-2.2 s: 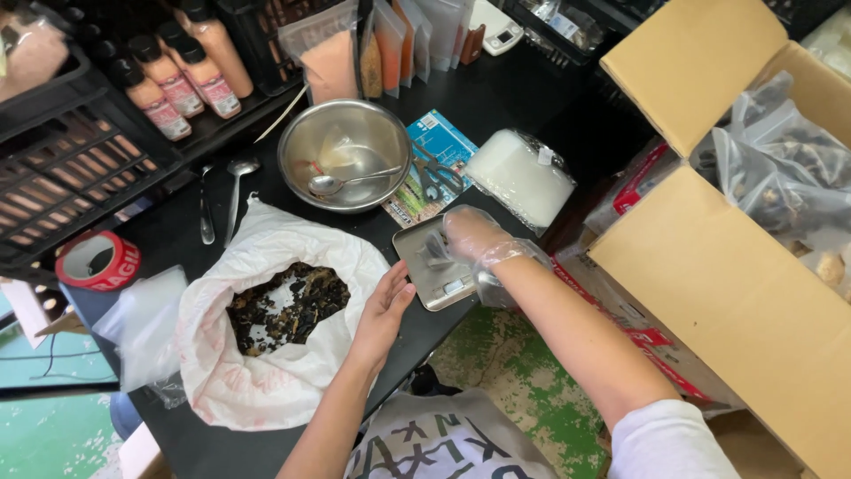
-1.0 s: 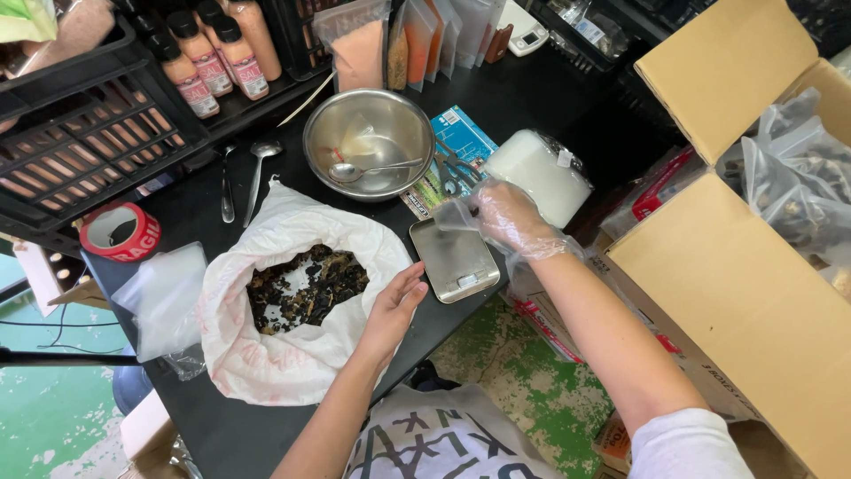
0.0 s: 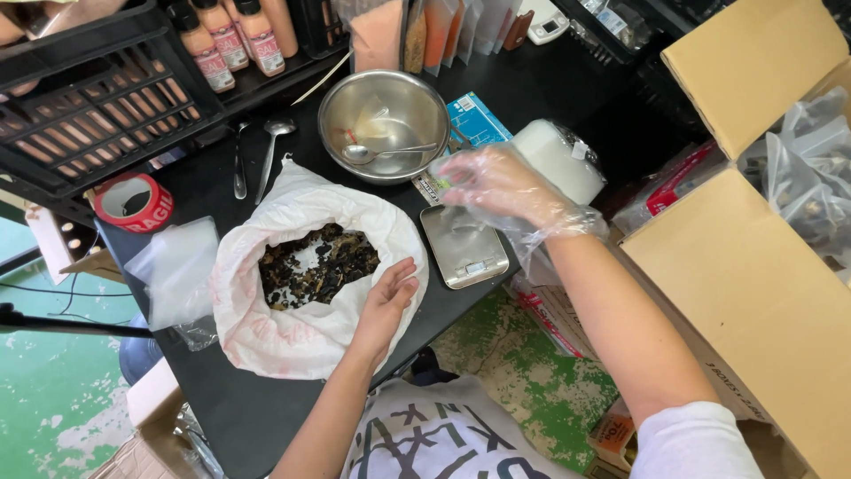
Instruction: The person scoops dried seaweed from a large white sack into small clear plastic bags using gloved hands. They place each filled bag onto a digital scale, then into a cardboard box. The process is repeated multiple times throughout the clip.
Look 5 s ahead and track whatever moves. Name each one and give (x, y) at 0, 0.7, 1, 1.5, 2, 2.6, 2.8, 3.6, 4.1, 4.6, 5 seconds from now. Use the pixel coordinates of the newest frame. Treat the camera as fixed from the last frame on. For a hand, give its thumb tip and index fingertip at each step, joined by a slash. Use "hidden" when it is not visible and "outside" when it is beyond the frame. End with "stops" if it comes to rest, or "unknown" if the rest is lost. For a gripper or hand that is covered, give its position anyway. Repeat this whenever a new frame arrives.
small clear plastic bag of dried seaweed: (455, 206) (451, 253) (449, 270) (436, 277) (427, 288) (421, 266) (418, 274) (408, 306) (389, 298) (384, 297) (358, 299)
left hand: (415, 281)/(412, 260) (452, 239)/(440, 213) (434, 223)/(453, 227) (413, 232)/(429, 244) (422, 241)/(428, 267) (403, 220)/(412, 245) (400, 229)/(416, 241) (431, 281)/(415, 267) (408, 256)/(401, 259) (386, 259)/(384, 260) (355, 263)/(354, 269)
right hand: (442, 199)/(438, 174) (466, 226)/(472, 225) (453, 224)/(459, 228) (439, 227)/(442, 217) (416, 240)/(428, 250) (446, 235)/(447, 241) (447, 245)/(447, 250) (423, 263)/(434, 273) (407, 257)/(416, 260) (394, 259)/(404, 270) (367, 264)/(378, 270)

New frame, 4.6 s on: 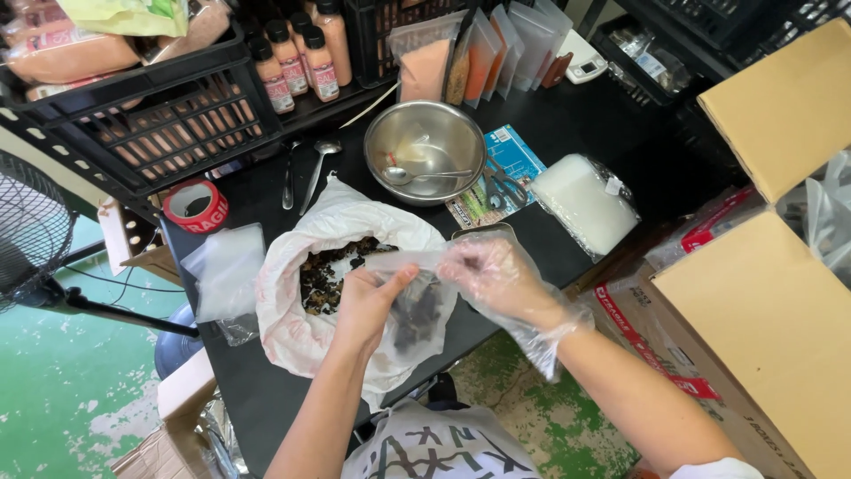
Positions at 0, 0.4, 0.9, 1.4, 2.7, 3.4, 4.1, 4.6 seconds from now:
small clear plastic bag of dried seaweed: (415, 309) (391, 308) (351, 312) (355, 306) (564, 218) stops
small clear zip pouch: hidden hidden hidden hidden hidden (237, 269) (232, 282) (242, 335)
left hand: (420, 272)/(418, 273) (393, 273)/(391, 279) (338, 284)/(339, 291) (334, 269)/(333, 278) (409, 261)/(410, 248) (259, 296)/(254, 284) (265, 309)/(266, 308) (234, 357)/(233, 357)
right hand: (430, 271)/(439, 282) (404, 274)/(414, 280) (339, 281)/(343, 284) (375, 263)/(378, 271) (428, 246)/(422, 234) (307, 315)/(304, 308) (278, 299)/(280, 309) (263, 336)/(271, 340)

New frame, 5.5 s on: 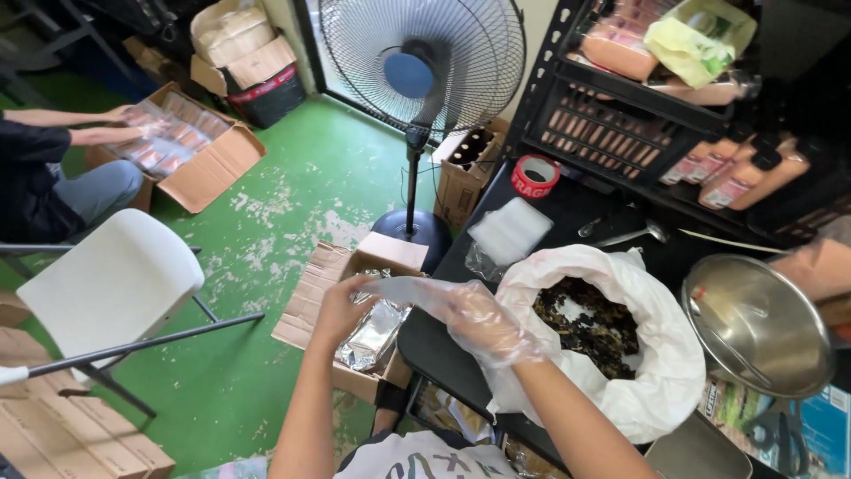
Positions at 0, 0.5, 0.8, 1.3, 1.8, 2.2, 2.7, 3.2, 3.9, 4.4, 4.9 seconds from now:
small clear zip pouch: (410, 293) (386, 290) (398, 284) (459, 295) (469, 320) (480, 321) (514, 312) (536, 337) (532, 338) (508, 323) (498, 320)
clump of dried seaweed: hidden hidden hidden hidden hidden hidden (576, 313) (572, 329) (534, 329) (502, 322) hidden
left hand: (387, 298)/(380, 277) (351, 282)/(343, 279) (361, 275)/(359, 272) (445, 307)/(432, 265) (505, 325)/(516, 301) (499, 331)/(502, 297) (526, 334)/(525, 282) (542, 366)/(554, 317) (539, 367)/(547, 304) (521, 346)/(519, 291) (508, 345)/(509, 291)
right hand: (446, 312)/(445, 310) (402, 313)/(401, 286) (401, 307)/(400, 281) (482, 309)/(488, 300) (583, 320)/(585, 304) (549, 301)/(556, 290) (566, 311)/(579, 300) (591, 335)/(572, 316) (570, 309)/(562, 317) (550, 333)/(543, 294) (555, 308)/(552, 306)

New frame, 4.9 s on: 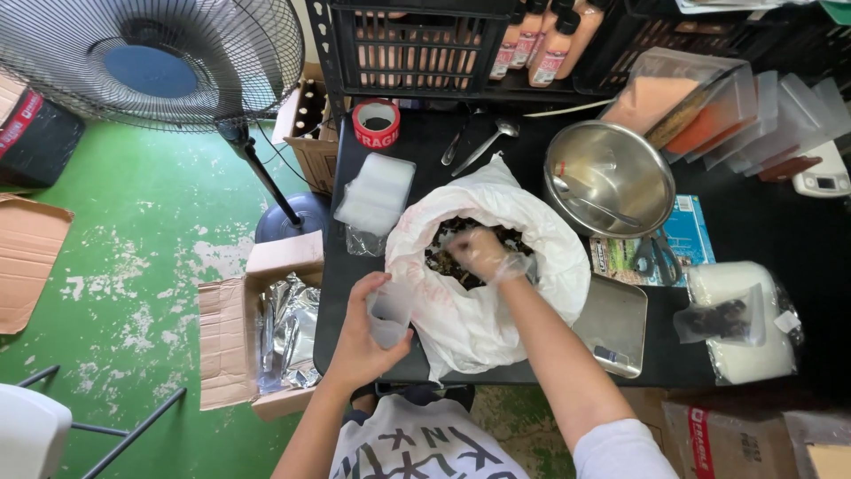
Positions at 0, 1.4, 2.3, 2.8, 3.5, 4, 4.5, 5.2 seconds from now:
small clear zip pouch: (388, 314) (410, 307) (432, 301) (387, 311) (439, 291) (460, 347) (479, 384) (490, 392)
clump of dried seaweed: hidden hidden hidden hidden hidden (462, 355) (472, 414) (482, 415)
left hand: (410, 331)/(384, 281) (428, 329)/(408, 274) (450, 321)/(425, 291) (412, 315)/(375, 300) (458, 310)/(433, 270) (469, 319)/(470, 278) (510, 372)/(504, 335) (508, 388)/(507, 366)
right hand: (448, 250)/(446, 249) (463, 249)/(463, 246) (452, 302)/(454, 303) (465, 281)/(441, 263) (445, 287)/(444, 261) (475, 309)/(460, 301) (514, 323)/(496, 330) (508, 334)/(508, 345)

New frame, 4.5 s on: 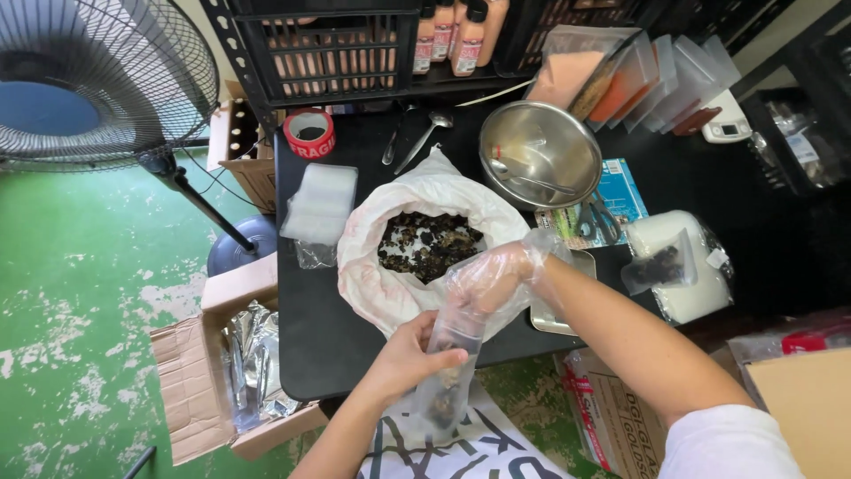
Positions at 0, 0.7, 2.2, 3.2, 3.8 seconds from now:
small clear zip pouch: (445, 373) (454, 378) (442, 264) (389, 310) (333, 296)
clump of dried seaweed: (443, 403) (450, 402) (438, 272) (389, 321) (338, 311)
left hand: (469, 355)/(461, 321) (472, 371)/(469, 350) (414, 278)/(405, 246) (332, 349)/(392, 315) (359, 345)/(350, 299)
right hand: (472, 307)/(457, 317) (462, 319)/(463, 329) (477, 226)/(502, 222) (415, 267)/(431, 259) (391, 270)/(394, 223)

